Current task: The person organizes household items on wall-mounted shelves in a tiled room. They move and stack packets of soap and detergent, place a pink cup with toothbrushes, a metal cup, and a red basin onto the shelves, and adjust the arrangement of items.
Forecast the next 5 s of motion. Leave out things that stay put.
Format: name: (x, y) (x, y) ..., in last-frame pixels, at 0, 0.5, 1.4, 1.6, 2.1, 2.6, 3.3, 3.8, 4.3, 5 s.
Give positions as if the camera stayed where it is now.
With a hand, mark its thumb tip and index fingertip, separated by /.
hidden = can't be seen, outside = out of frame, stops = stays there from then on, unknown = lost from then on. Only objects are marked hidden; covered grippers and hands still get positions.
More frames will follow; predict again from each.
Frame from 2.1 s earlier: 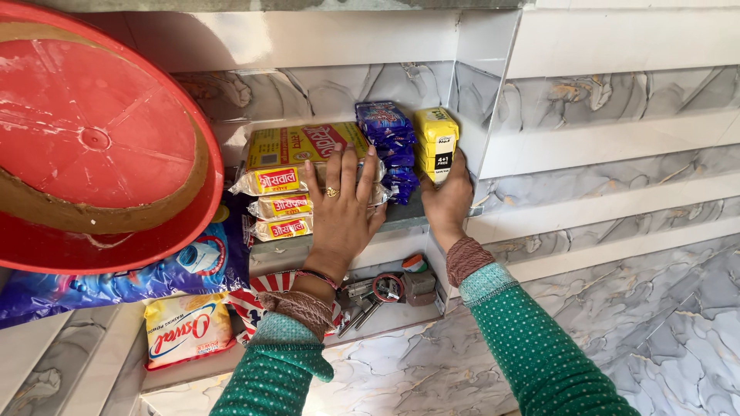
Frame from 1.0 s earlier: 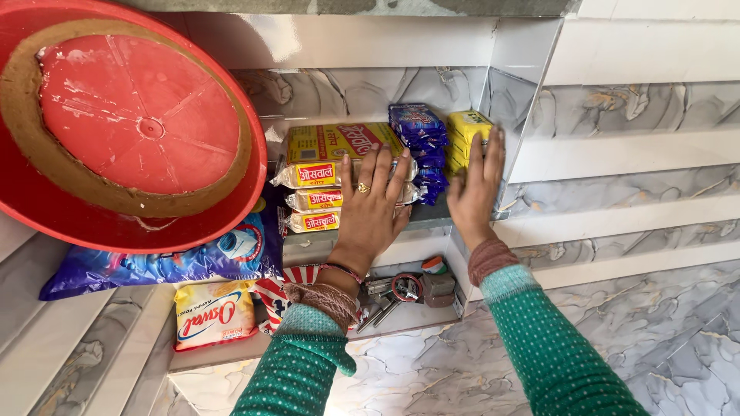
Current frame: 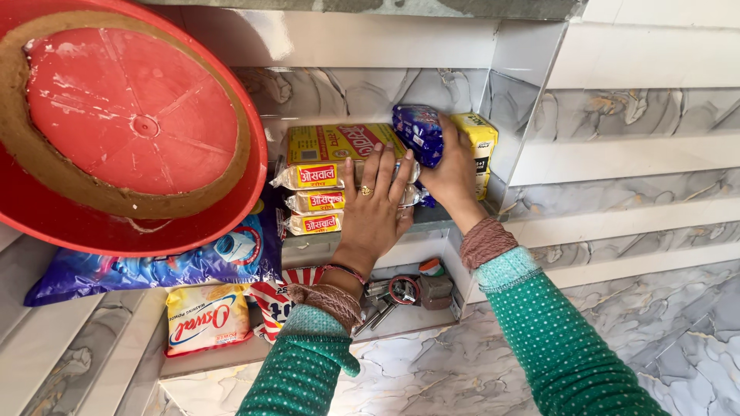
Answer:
blue detergent bar packet: (420, 136) (465, 165) (467, 194) (471, 199) (475, 194) (475, 195) (473, 194) (478, 207) (481, 219) (498, 212)
left hand: (408, 214)/(408, 153) (409, 212)/(409, 152) (417, 208)/(405, 152) (427, 200)/(437, 158) (427, 175)/(430, 166) (440, 169)/(436, 159) (435, 192)/(439, 176) (497, 186)/(461, 176) (503, 195)/(458, 183) (463, 223)/(504, 184)
right hand: (413, 155)/(442, 112) (454, 187)/(492, 154) (449, 206)/(490, 181) (448, 208)/(493, 187) (456, 206)/(491, 188) (458, 206)/(490, 193) (455, 206)/(482, 190) (445, 218)/(524, 174) (453, 229)/(539, 194) (462, 229)/(535, 174)

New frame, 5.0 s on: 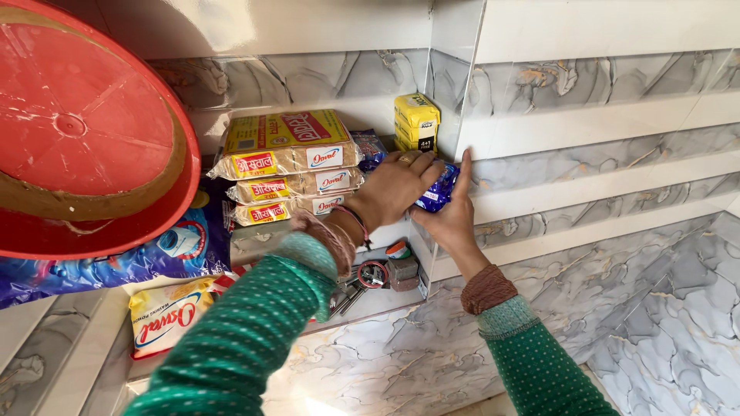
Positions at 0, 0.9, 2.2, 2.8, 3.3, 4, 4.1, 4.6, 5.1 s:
blue detergent bar packet: (437, 191) (434, 196) (415, 196) (407, 193) (395, 194) (387, 189) (389, 193) (393, 192) (400, 193)
blue detergent bar packet: hidden hidden (224, 118) (218, 121) (211, 149) stops
left hand: (409, 205)/(443, 163) (411, 205)/(434, 151) (325, 140)/(277, 93) (329, 146)/(281, 75) (336, 146)/(298, 94) stops
right hand: (411, 211)/(473, 151) (412, 219)/(474, 160) (410, 204)/(411, 184) (401, 195)/(408, 181) (390, 199)/(397, 187) (379, 200)/(391, 186) (383, 201)/(391, 187) (389, 202)/(395, 187) (404, 210)/(394, 189)

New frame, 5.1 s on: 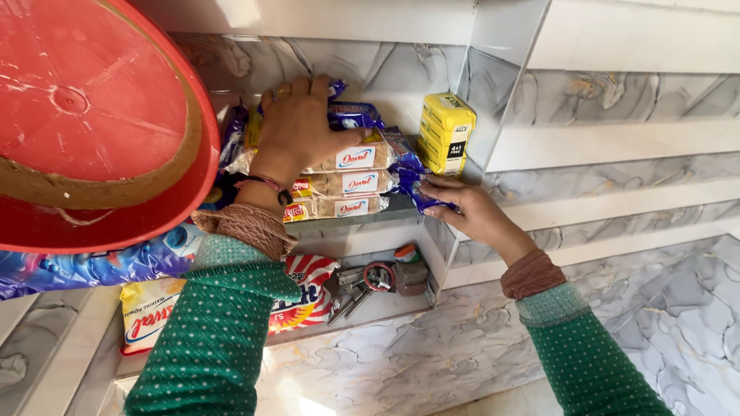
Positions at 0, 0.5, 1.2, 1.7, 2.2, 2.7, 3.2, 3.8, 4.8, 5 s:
blue detergent bar packet: (424, 194) (421, 193) (425, 194) (421, 195) (426, 176) (430, 159) (426, 161) (430, 184) (456, 188) (466, 183)
blue detergent bar packet: (333, 89) (329, 84) (333, 87) (330, 90) (327, 92) (333, 94) (322, 101) (455, 155) (465, 174) (476, 176)
left hand: (360, 139)/(324, 85) (357, 132)/(322, 80) (361, 135)/(326, 82) (359, 134)/(324, 83) (357, 136)/(321, 85) (368, 138)/(328, 89) (331, 108)/(323, 90) (450, 166)/(440, 146) (439, 168)/(429, 151) (445, 188)/(418, 143)
right hand: (428, 213)/(418, 189) (431, 209)/(419, 190) (434, 206)/(423, 187) (425, 209)/(421, 185) (426, 178)/(435, 176) (429, 166)/(443, 172) (431, 167)/(442, 173) (443, 175)/(442, 169) (470, 192)/(467, 189) (477, 191)/(481, 192)

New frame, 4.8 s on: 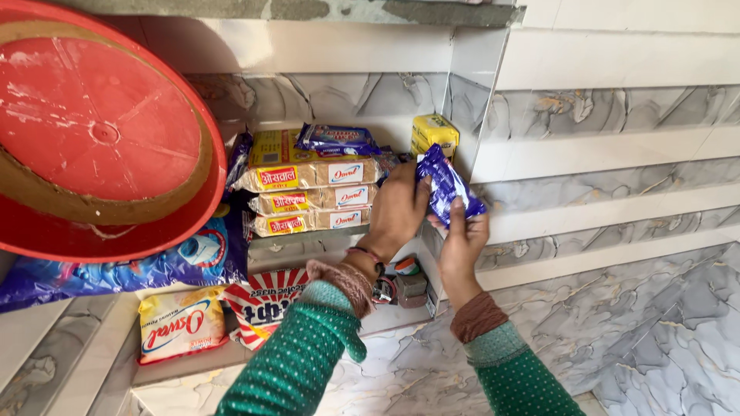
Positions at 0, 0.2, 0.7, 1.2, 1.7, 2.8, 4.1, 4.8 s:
blue detergent bar packet: (444, 199) (453, 193) (454, 200) (482, 199) (484, 198) (492, 195) (457, 187) (407, 168)
blue detergent bar packet: (451, 185) (463, 186) (460, 198) (486, 197) (489, 197) (495, 193) (451, 185) (401, 170)
blue detergent bar packet: hidden hidden (387, 169) (398, 166) (390, 160) (403, 156) (420, 231) (358, 250)
left hand: (425, 180)/(416, 164) (433, 198)/(405, 157) (427, 190)/(378, 195) (425, 170)/(378, 199) (399, 149)/(367, 192) (416, 148)/(388, 182) (418, 240)/(389, 238) (349, 258)/(360, 253)
right hand: (456, 202)/(455, 199) (463, 201)/(467, 201) (445, 213)/(459, 215) (454, 205)/(469, 209) (452, 205)/(470, 213) (452, 206)/(474, 218) (437, 207)/(454, 212) (398, 182)/(419, 188)

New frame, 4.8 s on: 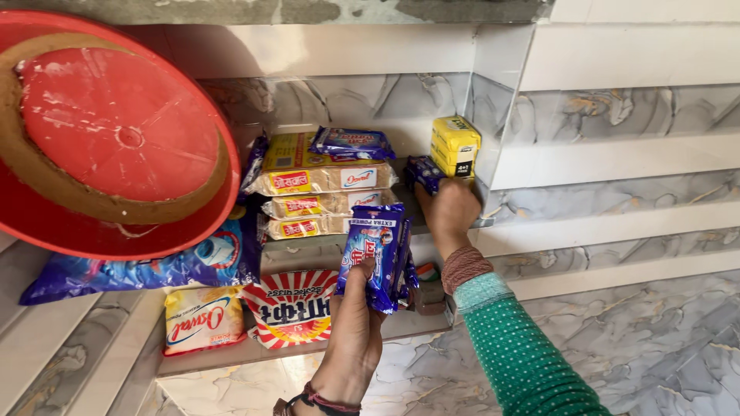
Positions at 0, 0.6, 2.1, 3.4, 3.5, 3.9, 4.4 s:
blue detergent bar packet: (372, 257) (389, 275) (414, 253) (410, 185) (401, 186) stops
blue detergent bar packet: hidden hidden (390, 276) (386, 285) (392, 286) (402, 277) (420, 218)
left hand: (363, 264)/(375, 259) (383, 277)/(390, 266) (369, 252)/(369, 248) (373, 263)/(370, 257) (377, 263)/(372, 257) (374, 256)/(370, 251) (360, 264)/(353, 259)
right hand: (417, 186)/(438, 193) (427, 245)/(432, 228) (431, 256)/(461, 230) (410, 193)/(425, 175) (418, 221)/(429, 218) (406, 294)/(418, 255) (436, 219)/(443, 198)

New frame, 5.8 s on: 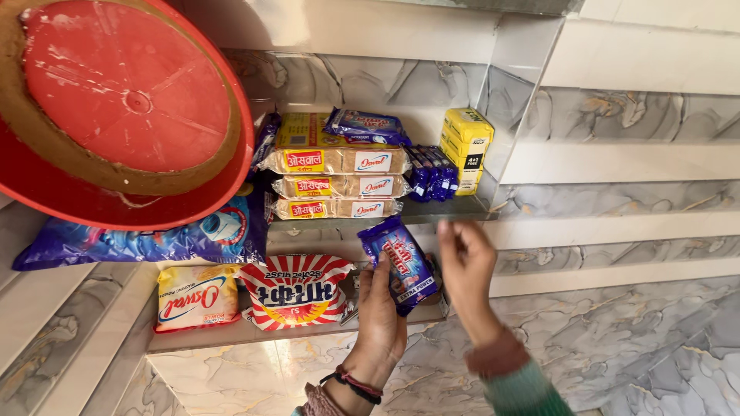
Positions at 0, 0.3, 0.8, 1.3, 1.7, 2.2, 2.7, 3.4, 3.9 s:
blue detergent bar packet: (400, 261) (407, 249) (412, 247) (419, 192) (419, 191) (423, 158) (440, 177) stops
blue detergent bar packet: hidden hidden (363, 231) (370, 245) (371, 245) (371, 241) (403, 239) (424, 200) (413, 199)
left hand: (380, 258)/(386, 254) (373, 251)/(392, 246) (371, 253)/(369, 249) (367, 260)/(362, 252) (368, 259)/(363, 252) (368, 257)/(362, 247) (396, 251)/(392, 244) (410, 242)/(395, 223) (384, 244)/(378, 227)
right hand: (436, 225)/(436, 225) (404, 281)/(427, 246) (424, 266)/(437, 242) (418, 194)/(428, 177) (410, 203)/(422, 172) (413, 193)/(416, 165) (432, 229)/(433, 219) (424, 205)/(433, 200) (406, 210)/(413, 185)

